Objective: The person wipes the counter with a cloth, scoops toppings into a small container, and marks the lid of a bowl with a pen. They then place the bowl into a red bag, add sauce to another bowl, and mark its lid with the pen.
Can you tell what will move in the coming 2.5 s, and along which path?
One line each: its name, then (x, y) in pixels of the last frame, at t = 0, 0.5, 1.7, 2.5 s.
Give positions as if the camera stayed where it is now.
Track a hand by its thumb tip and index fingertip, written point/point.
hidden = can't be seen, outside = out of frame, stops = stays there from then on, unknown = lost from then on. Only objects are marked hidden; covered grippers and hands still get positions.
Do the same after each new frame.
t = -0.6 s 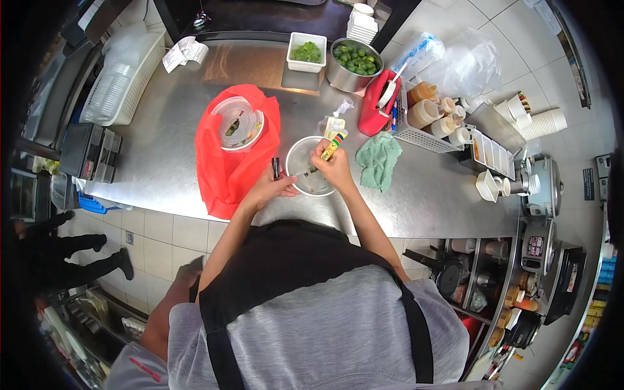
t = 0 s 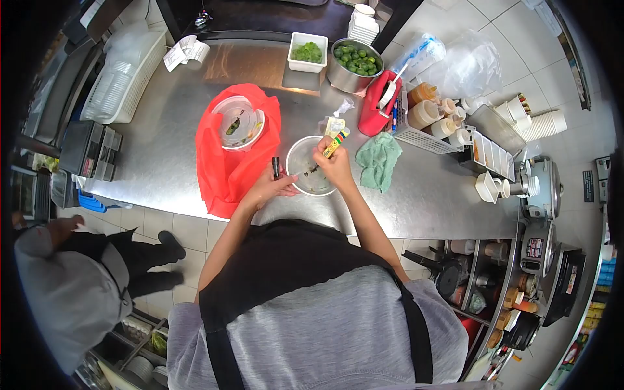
yellow marker pen: (331, 148) (342, 141) (346, 140) (326, 152)
black marker cap: (276, 168) (276, 168) (276, 168) (300, 174)
left hand: (297, 176)/(283, 171) (296, 176)/(284, 172) (294, 173)/(282, 172) (308, 179)/(295, 175)
right hand: (315, 151)/(324, 156) (318, 150)/(327, 153) (323, 143)/(333, 149) (337, 131)/(341, 123)

